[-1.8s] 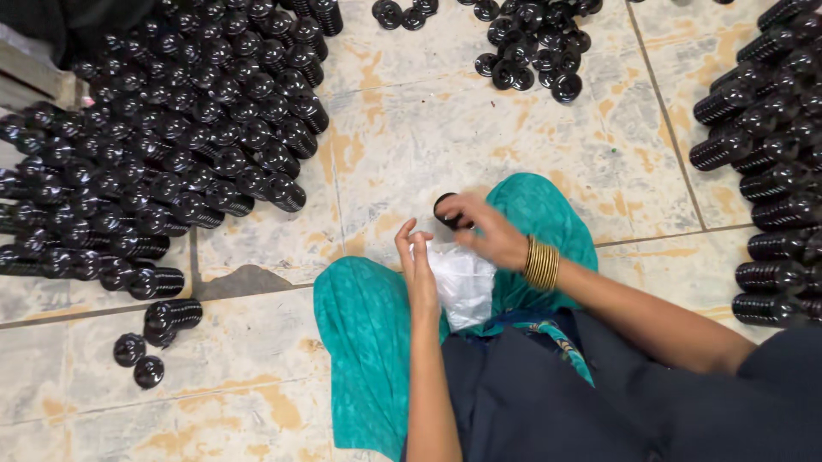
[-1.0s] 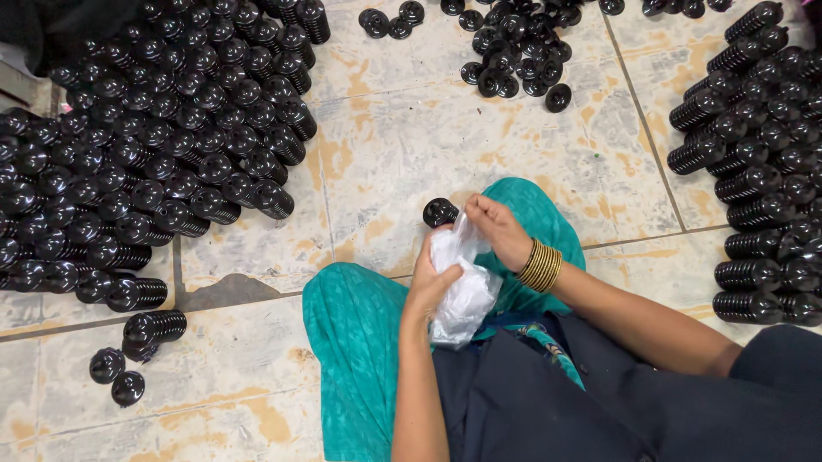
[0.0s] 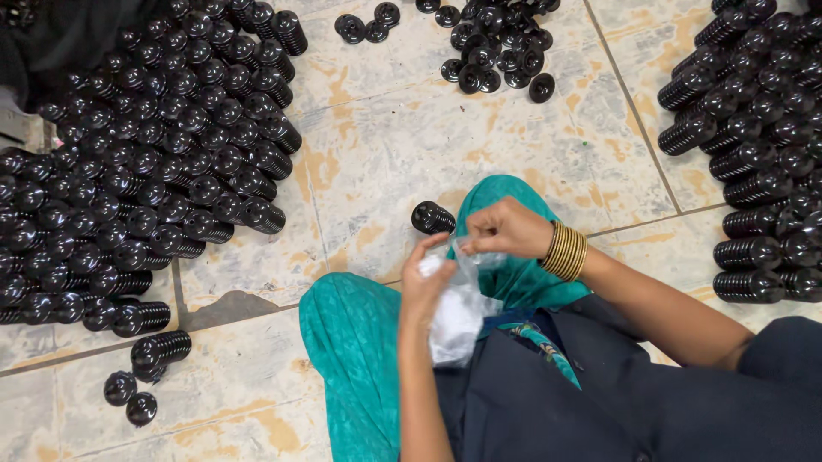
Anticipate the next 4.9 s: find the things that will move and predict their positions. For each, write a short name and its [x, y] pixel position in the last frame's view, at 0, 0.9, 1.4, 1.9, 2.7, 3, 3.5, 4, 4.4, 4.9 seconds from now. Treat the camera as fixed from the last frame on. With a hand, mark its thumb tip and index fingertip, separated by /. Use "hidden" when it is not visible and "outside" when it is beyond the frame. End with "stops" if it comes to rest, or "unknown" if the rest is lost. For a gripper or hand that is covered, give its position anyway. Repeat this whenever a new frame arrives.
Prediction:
bundle of white plastic bags: [456, 314] [457, 303] [449, 305] [439, 288] [435, 288] [435, 286] [435, 292] [434, 294] [430, 248] [431, 251]
clear plastic bag: [470, 263] [464, 264] [460, 264] [485, 219] [437, 249] [438, 252] [443, 248] [452, 238] [421, 216] [428, 219]
left hand: [453, 265]/[446, 243] [438, 253]/[438, 252] [432, 250]/[435, 258] [441, 250]/[429, 245] [417, 235]/[419, 247] [420, 235]/[420, 247] [427, 239]/[431, 244] [430, 246]/[432, 249] [407, 201]/[400, 212] [407, 205]/[407, 210]
right hand: [467, 251]/[488, 245] [461, 251]/[463, 249] [457, 246]/[455, 249] [460, 182]/[452, 188] [437, 232]/[433, 226] [437, 238]/[432, 234] [445, 226]/[442, 230] [450, 196]/[445, 202] [426, 193]/[412, 188] [431, 201]/[414, 198]

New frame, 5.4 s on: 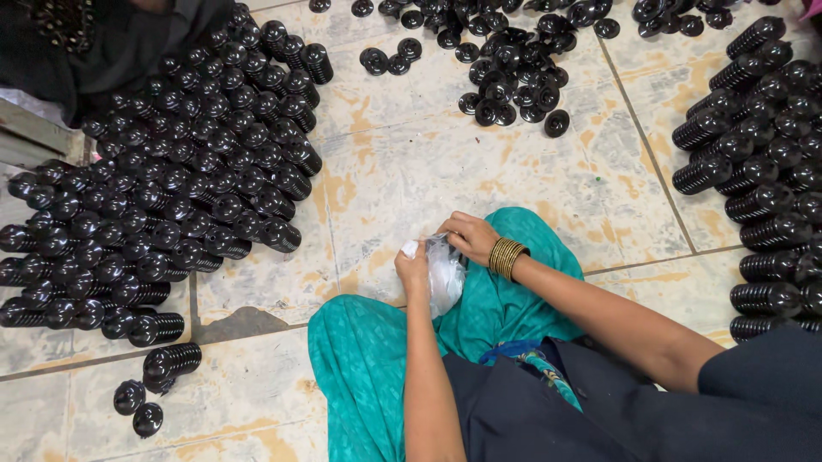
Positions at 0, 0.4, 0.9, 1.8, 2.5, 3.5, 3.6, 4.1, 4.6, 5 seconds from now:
clear plastic bag: [442, 250] [442, 253] [437, 255] [433, 250] [423, 239] [413, 236] [422, 224] [437, 238] stops
stack of black plastic caps: [444, 246] [444, 246] [444, 246] [434, 250] [423, 239] [411, 232] [422, 220] [439, 234] [435, 232] [431, 236]
left hand: [423, 235]/[425, 243] [431, 239]/[433, 241] [424, 237]/[426, 240] [416, 247]/[410, 248] [401, 239]/[398, 236] [408, 248]/[393, 228] [414, 247]/[401, 222] [428, 249]/[413, 227] [424, 245]/[414, 232] [423, 248]/[415, 241]
right hand: [448, 237]/[440, 233] [445, 228]/[438, 228] [446, 237]/[442, 235] [432, 233]/[429, 228] [433, 224]/[420, 217] [412, 242]/[391, 214] [417, 240]/[415, 208] [451, 240]/[424, 216] [438, 243]/[421, 210] [446, 242]/[416, 220]

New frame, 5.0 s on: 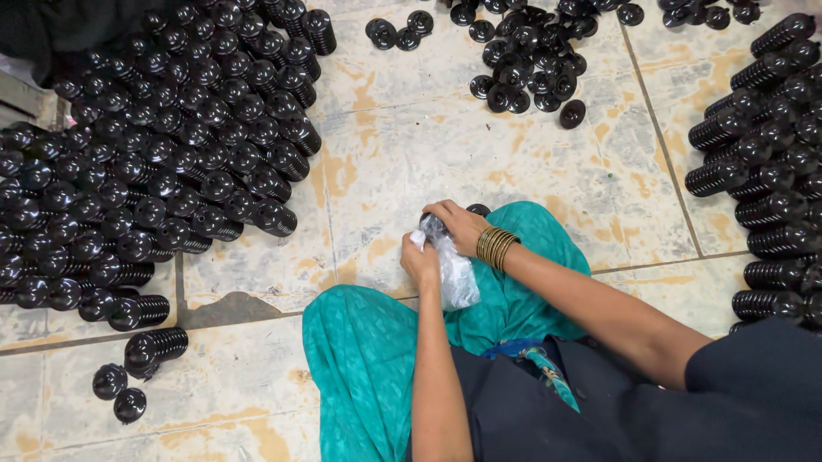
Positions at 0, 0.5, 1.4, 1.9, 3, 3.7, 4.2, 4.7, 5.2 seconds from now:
bundle of white plastic bags: [455, 276] [445, 271] [471, 262] [447, 268] [437, 269] [439, 279] [441, 287] [445, 264] [442, 270]
clear plastic bag: [434, 230] [430, 228] [469, 219] [439, 222] [460, 219] [472, 245] [472, 234] [443, 224] [444, 230]
stack of black plastic caps: [435, 227] [431, 225] [470, 221] [435, 223] [443, 225] stops
left hand: [424, 237]/[416, 229] [424, 235]/[416, 234] [462, 224]/[452, 217] [422, 232]/[415, 230] [424, 222]/[422, 222] [439, 236]/[443, 231] [450, 244]/[454, 240] [423, 227]/[417, 218] [422, 225]/[422, 225]
right hand: [451, 234]/[420, 209] [443, 237]/[416, 208] [471, 217]/[468, 186] [439, 222]/[424, 195] [450, 203]/[454, 200] [461, 190]/[457, 204] [465, 192]/[461, 197] [439, 199]/[436, 196] [437, 213]/[440, 205]

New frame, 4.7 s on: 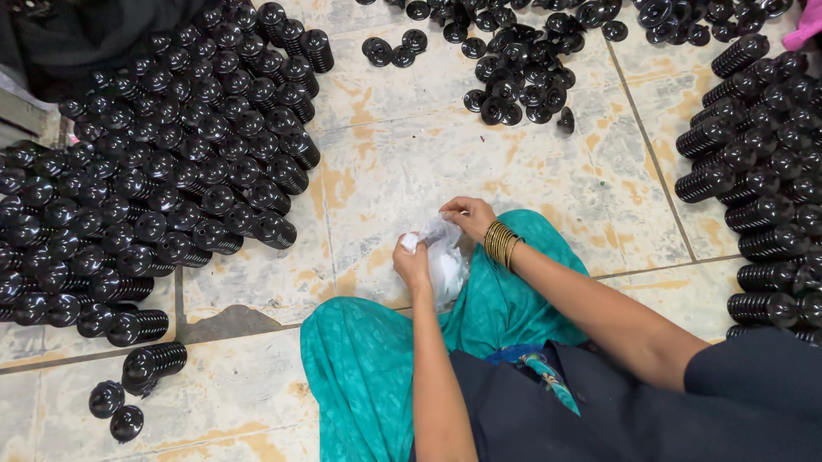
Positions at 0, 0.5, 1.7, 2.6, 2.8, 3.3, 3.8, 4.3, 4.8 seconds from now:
bundle of white plastic bags: [443, 273] [440, 279] [435, 285] [470, 344] [471, 361] [444, 337] [458, 317] [460, 312] [465, 325]
clear plastic bag: [441, 234] [441, 240] [461, 260] [487, 264] [508, 304] [478, 299] [466, 248] [467, 250] [474, 273]
stack of black plastic caps: [439, 232] [439, 232] [471, 265] [509, 276] [534, 319] [490, 306] [479, 252] [480, 251] [492, 279]
left hand: [420, 237]/[414, 229] [420, 235]/[420, 236] [436, 236]/[430, 230] [464, 288]/[470, 269] [465, 306]/[481, 287] [441, 272]/[444, 285] [435, 265]/[445, 263] [437, 266]/[439, 265] [446, 267]/[449, 268]
right hand: [436, 209]/[433, 206] [434, 223]/[437, 215] [458, 215]/[452, 210] [505, 263]/[497, 247] [536, 289]/[539, 285] [506, 301]/[492, 283] [486, 281]/[488, 286] [483, 266]/[483, 272] [496, 259]/[493, 262]

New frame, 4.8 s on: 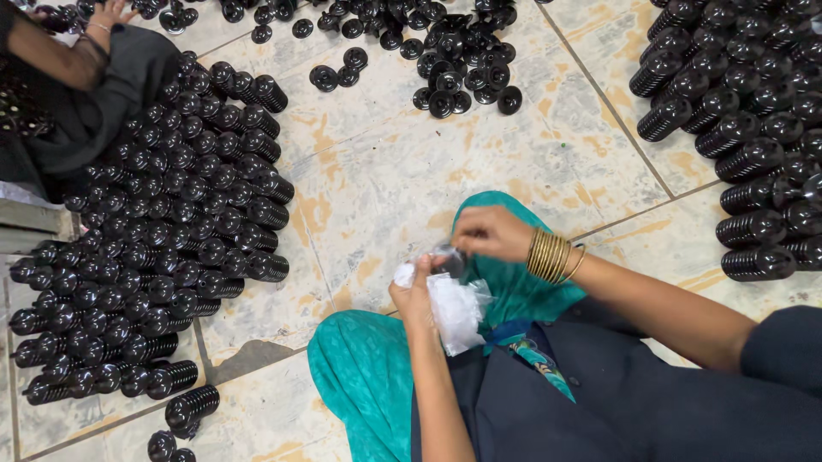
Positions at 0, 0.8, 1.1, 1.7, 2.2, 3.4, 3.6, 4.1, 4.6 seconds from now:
bundle of white plastic bags: [455, 309] [464, 309] [463, 305] [443, 320] [441, 311] [456, 373] [456, 368] [466, 357] [464, 367]
clear plastic bag: [448, 259] [459, 245] [467, 251] [445, 244] [459, 285] [476, 290] [473, 284] [485, 292] [491, 314]
stack of black plastic caps: [450, 262] [462, 248] [468, 253] [446, 244] hidden [477, 298] [475, 290] [491, 300] [493, 317]
left hand: [424, 259]/[428, 260] [443, 251]/[438, 254] [448, 260]/[442, 250] [412, 265]/[419, 254] [411, 256]/[420, 268] [455, 329]/[458, 306] [464, 318]/[465, 309] [461, 303]/[445, 272] [451, 321]/[463, 304]
right hand: [461, 242]/[460, 245] [477, 233]/[470, 225] [476, 235]/[468, 229] [465, 227]/[468, 226] [475, 283]/[478, 278] [486, 247]/[478, 256] [488, 236]/[488, 250] [490, 248]/[500, 264] [517, 288]/[530, 289]

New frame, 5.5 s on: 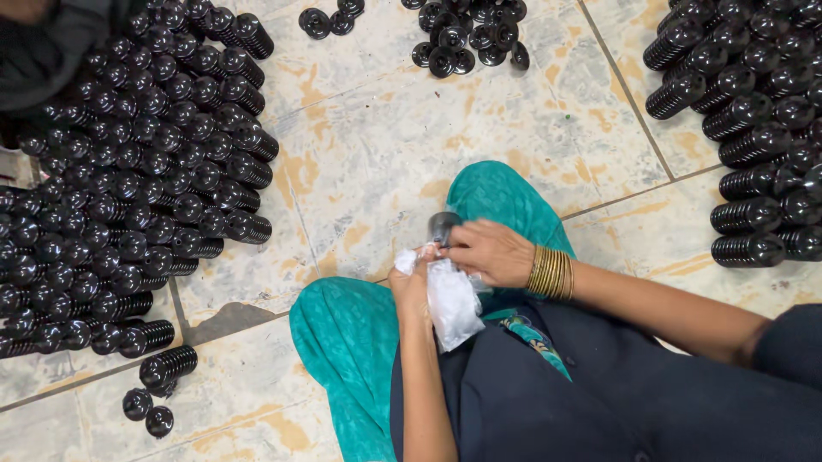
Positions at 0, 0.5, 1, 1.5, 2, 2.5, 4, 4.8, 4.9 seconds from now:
bundle of white plastic bags: [452, 304] [456, 310] [458, 312] [453, 311] [358, 262] [419, 290] hidden hidden hidden
clear plastic bag: [443, 234] [467, 265] [459, 261] [458, 258] [459, 226] [453, 230] [438, 225] [448, 237] [448, 233]
stack of black plastic caps: [444, 230] [473, 269] [465, 263] [462, 261] [458, 232] [451, 231] [436, 228] [446, 238] [448, 235]
left hand: [430, 249]/[434, 246] [444, 252]/[446, 255] [449, 254]/[450, 253] [429, 254]/[433, 255] [344, 231]/[327, 220] [389, 271]/[368, 266] [391, 261]/[380, 260] [431, 239]/[429, 240] [434, 240]/[431, 241]
right hand: [464, 271]/[457, 263] [456, 256]/[453, 251] [459, 249]/[452, 246] [461, 239]/[461, 238] [473, 196]/[473, 205] [471, 202]/[470, 209] [455, 211]/[455, 218] [449, 228]/[440, 205] [448, 241]/[434, 205]

